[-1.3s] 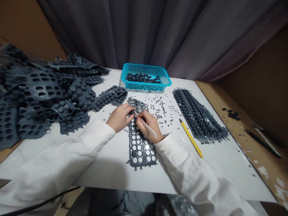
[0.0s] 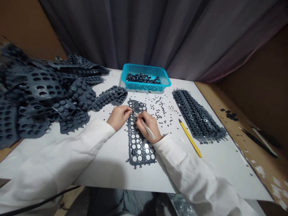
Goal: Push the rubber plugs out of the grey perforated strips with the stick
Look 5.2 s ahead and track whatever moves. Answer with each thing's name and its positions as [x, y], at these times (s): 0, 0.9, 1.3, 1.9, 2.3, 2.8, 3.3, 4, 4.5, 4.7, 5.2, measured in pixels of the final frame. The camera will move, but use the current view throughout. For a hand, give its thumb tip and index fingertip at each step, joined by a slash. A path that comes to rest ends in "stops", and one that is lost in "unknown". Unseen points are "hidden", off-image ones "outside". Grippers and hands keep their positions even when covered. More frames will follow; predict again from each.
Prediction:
white stick tool: [145, 126] [145, 125] [145, 126] [146, 127] [145, 127] [172, 128] [155, 121] [238, 105] [241, 97] [243, 92] [150, 163]
small black rubber plug: hidden hidden hidden hidden hidden [136, 111] [147, 112] [223, 110] hidden hidden hidden
left hand: [131, 111]/[132, 112] [127, 109]/[128, 110] [125, 106]/[126, 106] [142, 108]/[143, 108] [144, 106]/[144, 108] [138, 109]/[140, 113] [139, 113]/[140, 118] [137, 114]/[135, 114] [135, 138]/[137, 131] [133, 155]/[137, 150] [128, 152]/[132, 151]
right hand: [139, 119]/[139, 121] [139, 119]/[140, 121] [138, 119]/[139, 121] [139, 119]/[140, 121] [138, 119]/[139, 121] [158, 112]/[151, 111] [152, 113]/[151, 108] [227, 114]/[232, 114] unknown

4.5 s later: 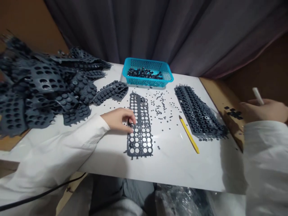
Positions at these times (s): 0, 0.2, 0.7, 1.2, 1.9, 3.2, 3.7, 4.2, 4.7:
white stick tool: [247, 94] [250, 88] [146, 155] [147, 164] [212, 100] outside [202, 78] [186, 89] [197, 108]
grey perforated strip, mostly emptied: [140, 124] [139, 123] [138, 123] [138, 122] [175, 126] [188, 84] [166, 95] [154, 95] [147, 93]
grey strip full of rubber plugs: [198, 111] [198, 111] [198, 111] [198, 111] [198, 111] [198, 111] [198, 111] [198, 111] [194, 105]
left hand: [134, 132]/[135, 125] [131, 147]/[135, 143] [126, 144]/[130, 144] [124, 152]/[135, 139] [159, 152]/[163, 148] [166, 108]/[160, 94] [157, 93]/[153, 93] [136, 89]/[136, 88] [133, 95]/[134, 88]

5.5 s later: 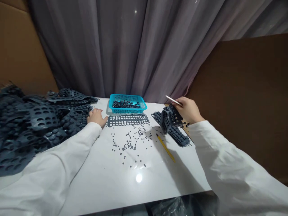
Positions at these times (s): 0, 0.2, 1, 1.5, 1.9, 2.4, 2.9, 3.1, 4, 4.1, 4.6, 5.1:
white stick tool: [174, 101] [159, 104] [141, 102] [149, 133] [152, 120] [152, 123] [151, 124] [151, 124] [145, 125] stops
grey strip full of rubber plugs: [169, 118] [152, 123] [138, 121] [132, 155] [132, 157] [132, 155] stops
curled dark grey rubber sheet: [86, 112] [95, 114] stops
left hand: [107, 116]/[103, 111] [129, 135]/[125, 118] [136, 119]/[138, 118] [135, 178]/[125, 201] [128, 130]/[128, 125] [134, 126]/[134, 124] stops
right hand: [174, 104]/[172, 104] [160, 106]/[160, 108] [141, 109]/[144, 112] [148, 138]/[142, 137] [145, 120]/[143, 122] [142, 121]/[141, 120] [140, 124]/[139, 125] [140, 124]/[139, 125] stops

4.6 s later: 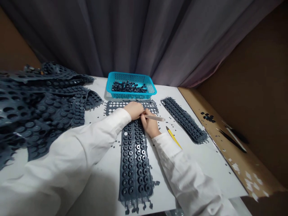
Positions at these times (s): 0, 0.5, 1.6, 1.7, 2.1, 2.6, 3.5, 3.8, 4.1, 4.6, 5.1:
white stick tool: [153, 118] [152, 118] [162, 116] [162, 116] [161, 117] [159, 118] [209, 189] [195, 202] [193, 205] [177, 214] outside
grey strip full of rubber plugs: [135, 157] [135, 154] [135, 154] [135, 154] [135, 154] [135, 154] [136, 150] [137, 153] [137, 155] [137, 154] [138, 157]
left hand: [141, 114]/[139, 115] [139, 114]/[138, 115] [139, 115]/[139, 114] [139, 115]/[139, 114] [139, 115]/[139, 113] [138, 116]/[138, 114] [148, 191]/[149, 184] [149, 190]/[150, 181] [149, 191]/[151, 183] [148, 189]/[146, 185] [144, 178]/[143, 176]
right hand: [142, 114]/[143, 117] [142, 114]/[143, 117] [146, 112]/[145, 114] [146, 112]/[145, 114] [145, 113]/[144, 114] [144, 113]/[143, 115] [170, 162]/[173, 166] [164, 184]/[166, 198] [162, 186]/[163, 199] [155, 188]/[158, 200] [157, 187]/[161, 199]

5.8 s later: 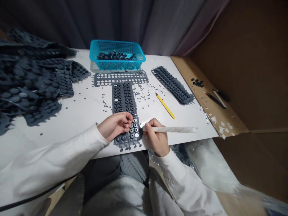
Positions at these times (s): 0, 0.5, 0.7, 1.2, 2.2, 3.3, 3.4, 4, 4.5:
white stick tool: [170, 130] [165, 132] [157, 138] [158, 138] [168, 126] [158, 135] [158, 134] [170, 124] [165, 123]
left hand: [127, 122]/[131, 121] [137, 132]/[137, 130] [138, 130]/[136, 131] [125, 119]/[125, 120] [135, 116]/[140, 116] [137, 124]/[135, 127] [137, 124]/[135, 127] [117, 109]/[117, 108] [125, 116]/[128, 112]
right hand: [146, 124]/[147, 131] [143, 125]/[144, 131] [139, 127]/[140, 132] [140, 127]/[142, 132] [144, 120]/[145, 126] [139, 121]/[140, 127] [139, 121]/[140, 127] [145, 116]/[145, 122] [141, 116]/[142, 121]

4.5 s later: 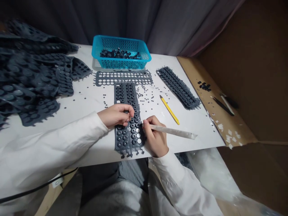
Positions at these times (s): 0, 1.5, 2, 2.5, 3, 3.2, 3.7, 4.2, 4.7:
white stick tool: [170, 131] [168, 138] [169, 130] [161, 126] [165, 129] [165, 129] [164, 131] [171, 128] [173, 129]
left hand: [128, 121]/[131, 116] [120, 110]/[119, 113] [127, 113]/[131, 112] [137, 122]/[138, 119] [137, 120]/[137, 121] [139, 119]/[136, 121] [133, 114]/[132, 116] [126, 108]/[125, 109] [129, 106]/[130, 111]
right hand: [145, 121]/[145, 127] [145, 123]/[145, 129] [145, 118]/[145, 123] [142, 117]/[141, 122] [144, 117]/[144, 124] [144, 117]/[144, 124] [144, 117]/[144, 124] [148, 116]/[147, 121] [147, 117]/[146, 122]

